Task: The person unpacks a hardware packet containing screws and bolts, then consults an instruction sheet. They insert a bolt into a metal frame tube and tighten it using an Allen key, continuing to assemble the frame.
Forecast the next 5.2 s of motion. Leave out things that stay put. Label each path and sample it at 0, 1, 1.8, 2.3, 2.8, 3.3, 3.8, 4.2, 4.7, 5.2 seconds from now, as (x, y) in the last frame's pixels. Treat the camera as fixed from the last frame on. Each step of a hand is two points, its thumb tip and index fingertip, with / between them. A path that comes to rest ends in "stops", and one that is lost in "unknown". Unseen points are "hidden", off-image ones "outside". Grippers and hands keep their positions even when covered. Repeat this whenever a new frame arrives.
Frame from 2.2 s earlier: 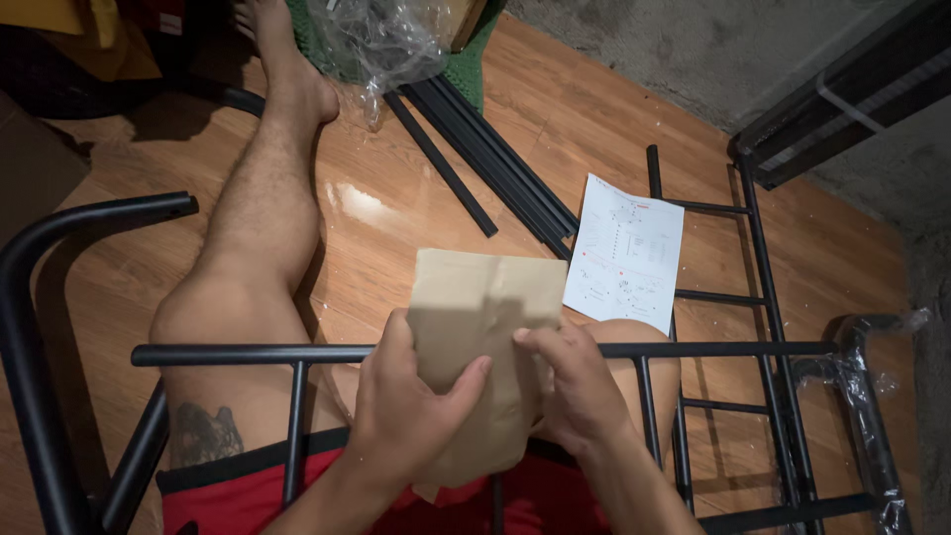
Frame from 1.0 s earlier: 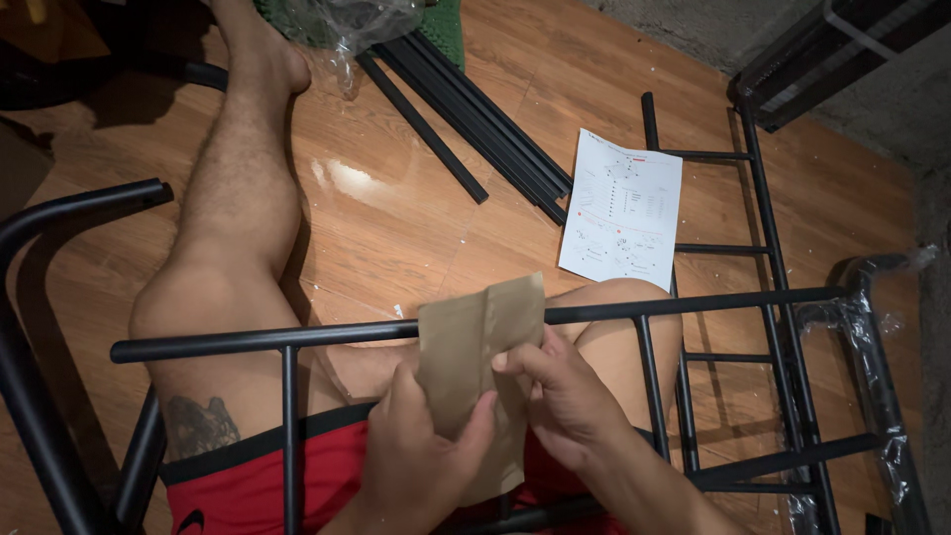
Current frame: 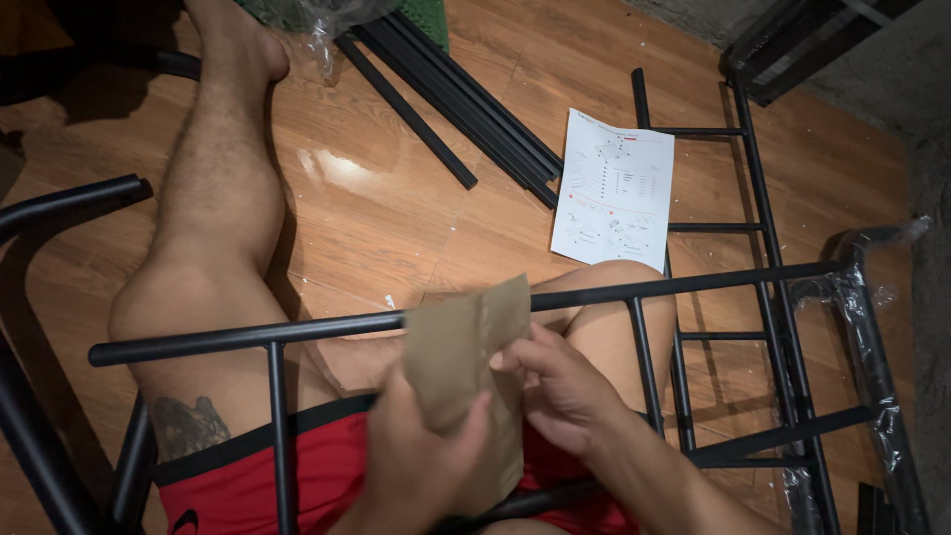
cardboard-backed blister pack of screws and bolts: (465, 398) (423, 357) (424, 360) (395, 266) (433, 209) (430, 212) (446, 197) (450, 199) (432, 184) (429, 208)
left hand: (487, 393)/(435, 349) (464, 341)/(447, 315) (448, 362)/(440, 347) (485, 278)/(445, 227) (503, 211)/(468, 180) (454, 191)/(449, 197) (412, 124)/(448, 145) (422, 121)/(461, 154) (437, 89)/(470, 139) (484, 150)/(468, 165)
right hand: (503, 360)/(485, 322) (500, 276)/(443, 280) (497, 260)/(426, 275) (523, 194)/(448, 199) (517, 150)/(454, 167) (498, 159)/(463, 192) (480, 175)/(470, 164) (478, 176)/(470, 158) (472, 161)/(461, 148) (468, 147)/(421, 149)

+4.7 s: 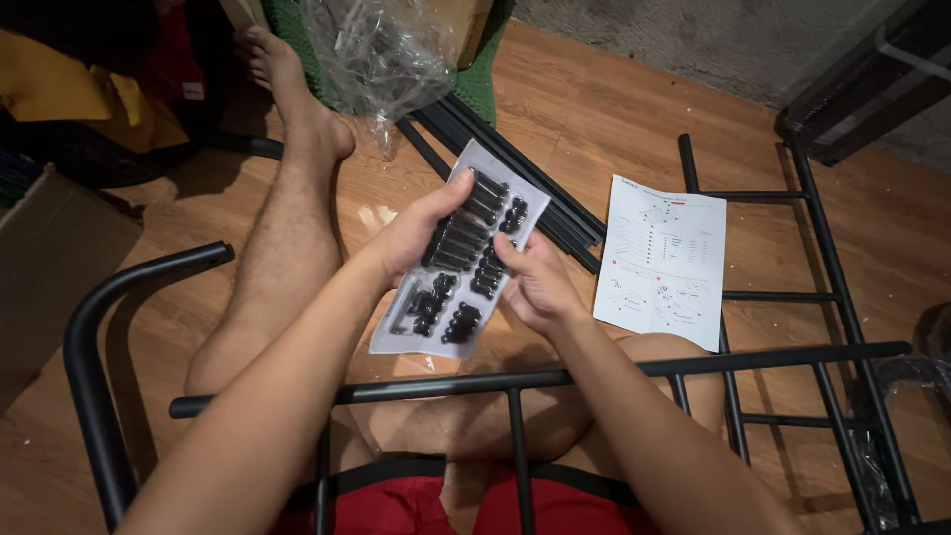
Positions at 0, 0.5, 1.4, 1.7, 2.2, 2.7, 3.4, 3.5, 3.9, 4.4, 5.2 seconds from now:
cardboard-backed blister pack of screws and bolts: (459, 259) (458, 279) (435, 317) stops
left hand: (463, 173)/(496, 215) (510, 226)/(495, 237) (452, 374)/(479, 349) (433, 362)/(458, 342) (438, 367)/(457, 336) (440, 360)/(460, 329) (458, 329)/(475, 319) (453, 325)/(476, 314) (457, 323)/(477, 326) (458, 323)/(469, 314) (442, 350)/(442, 334)
right hand: (499, 235)/(489, 221) (497, 219)/(451, 221) (482, 292)/(485, 280) (478, 320)/(482, 281) (479, 319)/(485, 306) (493, 301)/(496, 291) (505, 327)/(502, 312) (503, 324)/(504, 311) (506, 314)/(505, 308) (482, 324)/(498, 309) (494, 329)/(485, 283)

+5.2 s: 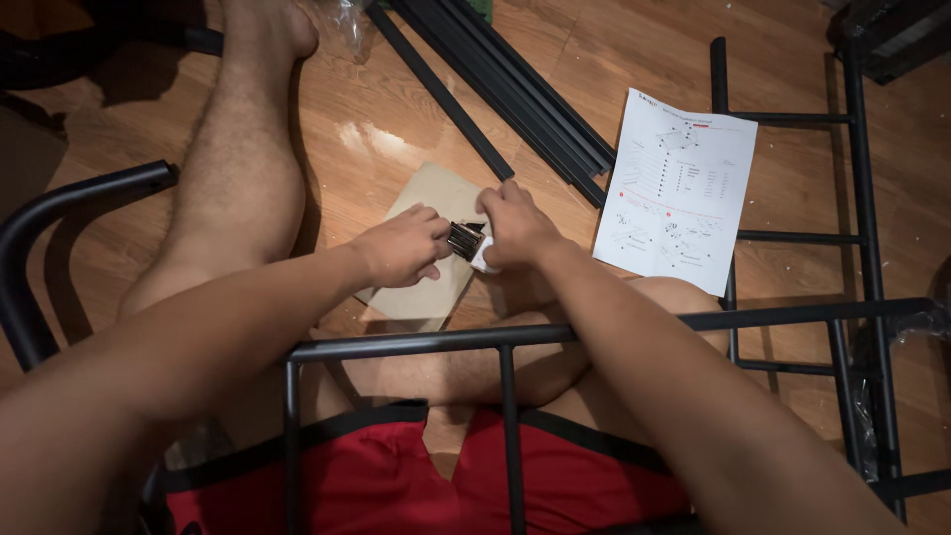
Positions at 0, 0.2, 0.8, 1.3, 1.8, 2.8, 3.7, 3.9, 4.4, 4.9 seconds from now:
cardboard-backed blister pack of screws and bolts: (423, 248) (426, 249) (433, 248) (432, 247) (432, 243) (440, 186) (465, 155) (479, 133) (542, 138) (565, 191)
left hand: (435, 280)/(436, 263) (438, 286)/(444, 258) (450, 268)/(448, 264) (455, 268)/(461, 255) (473, 259)/(463, 221) (404, 166)/(441, 171) (400, 96)/(462, 115) (390, 63)/(473, 82) (633, 137)/(567, 64) (582, 295)/(588, 253)
right hand: (492, 259)/(483, 208) (480, 257)/(478, 194) (482, 259)/(480, 200) (482, 243)/(485, 194) (483, 226)/(496, 208) (496, 161)/(480, 149) (532, 126)/(489, 107) (561, 119)/(520, 84) (629, 141)/(539, 78) (635, 124)/(527, 71)

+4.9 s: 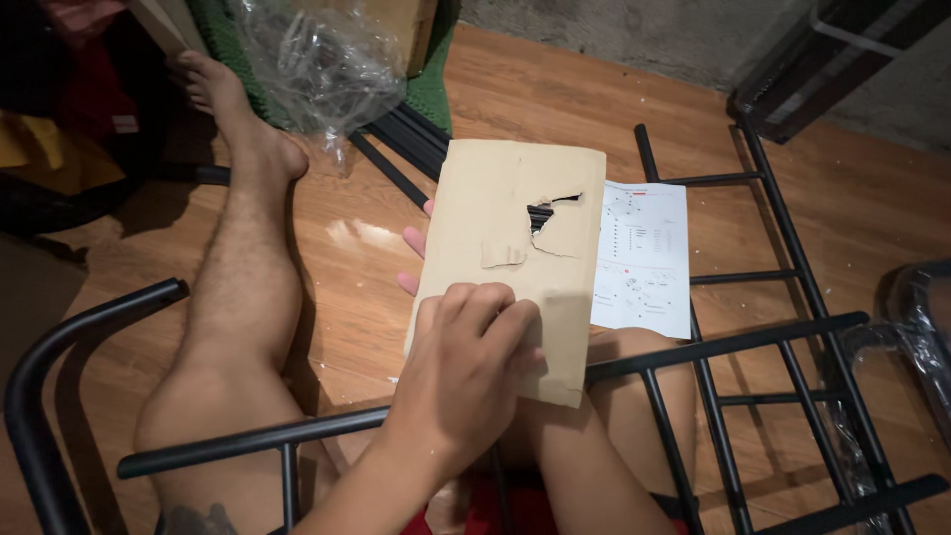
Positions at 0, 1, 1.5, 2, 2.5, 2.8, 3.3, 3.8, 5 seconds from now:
cardboard-backed blister pack of screws and bolts: (505, 272) (527, 274) (531, 285) (522, 272) (527, 272) (517, 284) (510, 287) (506, 293) (478, 289)
left hand: (535, 357)/(532, 320) (549, 345)/(553, 315) (580, 355)/(556, 341) (573, 344)/(549, 318) (563, 357)/(547, 354) (551, 359)/(539, 359) (558, 388)/(540, 348) (545, 372)/(534, 367) (506, 366)/(514, 354)
right hand: (549, 216)/(464, 185) (555, 216)/(468, 188) (550, 216)/(465, 187) (570, 227)/(480, 186) (572, 234)/(483, 192) (544, 221)/(461, 190) (537, 233)/(448, 205) (538, 237)/(458, 204) (490, 301)/(485, 286)

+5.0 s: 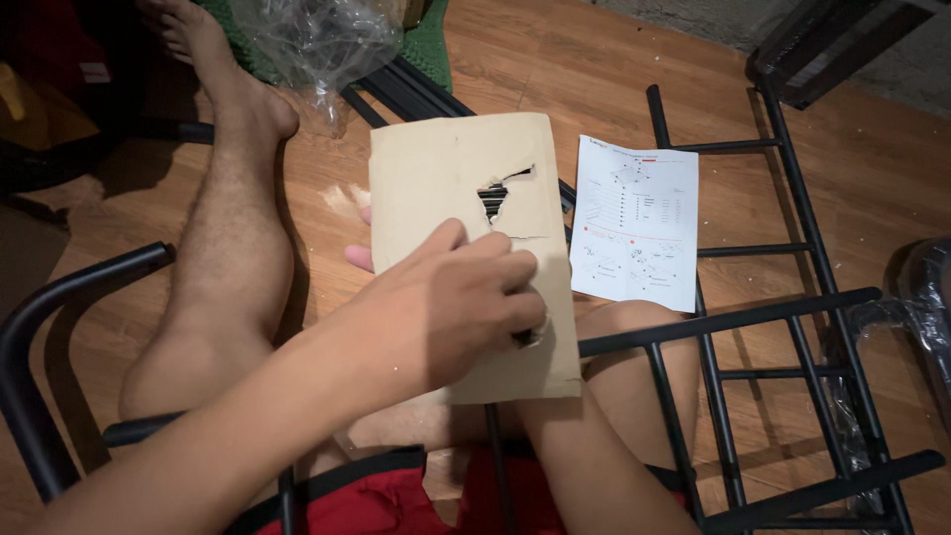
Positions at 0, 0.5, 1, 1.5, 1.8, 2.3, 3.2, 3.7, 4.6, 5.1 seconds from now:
cardboard-backed blister pack of screws and bolts: (473, 259) (490, 248) (491, 246) (507, 235) (501, 233) (491, 229) (505, 232) (497, 234) (502, 234) (505, 230)
left hand: (503, 340)/(512, 327) (526, 359)/(513, 325) (504, 358)/(518, 332) (551, 341)/(523, 280) (531, 340)/(537, 327) (520, 362)/(528, 350) (523, 368)/(541, 334) (530, 388)/(528, 366) (563, 347)/(511, 275) (541, 345)/(537, 317)
right hand: (484, 272)/(479, 256) (499, 182)/(418, 163) (537, 186)/(436, 163) (538, 179)/(452, 147) (541, 165)/(452, 134) (541, 174)/(440, 144) (536, 168)/(456, 137) (562, 177)/(453, 134) (548, 177)/(451, 139) unknown

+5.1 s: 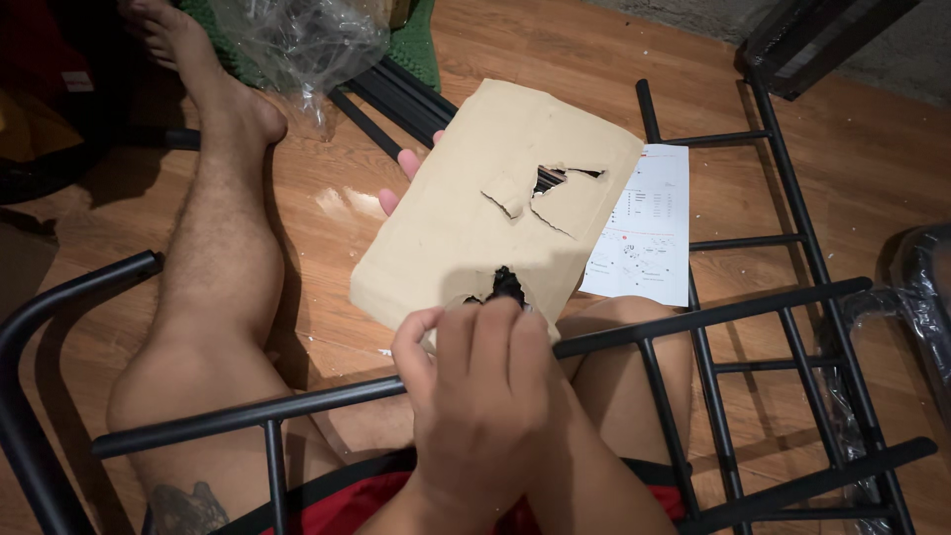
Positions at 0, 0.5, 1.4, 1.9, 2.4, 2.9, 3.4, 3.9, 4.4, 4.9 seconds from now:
cardboard-backed blister pack of screws and bolts: (496, 227) (478, 233) (420, 239) (417, 280) (412, 284) (404, 273) (403, 267) (386, 268) stops
white instruction sheet: (637, 227) (637, 227) (637, 227) (637, 227) (637, 227) (621, 226) (613, 136) (634, 83) stops
left hand: (535, 343)/(530, 315) (530, 413)/(531, 405) (459, 337)/(494, 301) (429, 363)/(440, 354) (405, 361)/(433, 351) (425, 320)/(435, 300) (408, 327)/(422, 327) (414, 329)/(416, 332) (425, 326)/(433, 326) (457, 311)/(455, 314)

